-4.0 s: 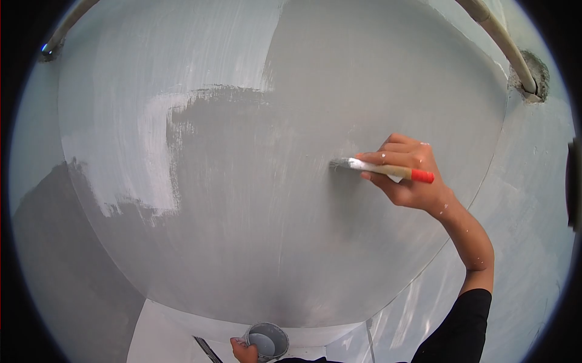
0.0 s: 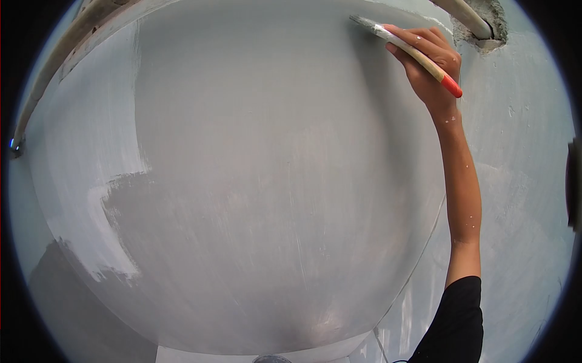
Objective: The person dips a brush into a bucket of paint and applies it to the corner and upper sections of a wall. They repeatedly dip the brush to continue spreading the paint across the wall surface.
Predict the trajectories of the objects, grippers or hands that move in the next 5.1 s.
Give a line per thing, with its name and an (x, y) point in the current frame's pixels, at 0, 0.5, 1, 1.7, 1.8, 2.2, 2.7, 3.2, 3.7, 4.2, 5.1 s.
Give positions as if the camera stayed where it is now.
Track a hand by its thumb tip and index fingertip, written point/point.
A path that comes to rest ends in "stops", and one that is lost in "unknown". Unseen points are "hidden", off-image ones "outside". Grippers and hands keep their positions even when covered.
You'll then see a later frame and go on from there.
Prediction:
paintbrush with red-tipped wooden handle: hidden hidden (380, 232) (402, 159) (399, 182) (378, 292) (368, 289) (356, 284) (335, 59) (360, 171) (326, 305)

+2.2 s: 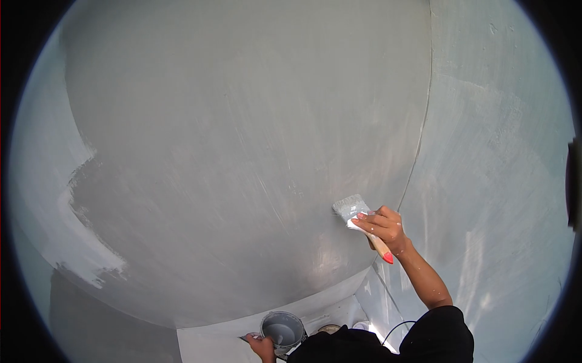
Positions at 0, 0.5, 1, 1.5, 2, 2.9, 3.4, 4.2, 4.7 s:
paintbrush with red-tipped wooden handle: (366, 229) (353, 226) (337, 223) outside (300, 78) (309, 251) (96, 167) (98, 226) hidden
small gray paint bucket: (283, 331) (288, 326) (282, 328) (283, 323) (277, 325) (276, 326) (274, 331) (266, 333) (267, 337)
left hand: (268, 337)/(257, 335) (274, 333)/(262, 330) (262, 335)/(258, 331) (262, 329)/(260, 326) (259, 335)/(254, 331) (260, 335)/(253, 333) (264, 339)/(255, 340) (258, 343)/(248, 344) (258, 347)/(250, 348)
right hand: (362, 227)/(355, 221) outside (333, 221)/(323, 217) outside (288, 66)/(264, 52) (308, 247)/(295, 245) (103, 195)/(90, 182) (89, 204)/(85, 206) unknown

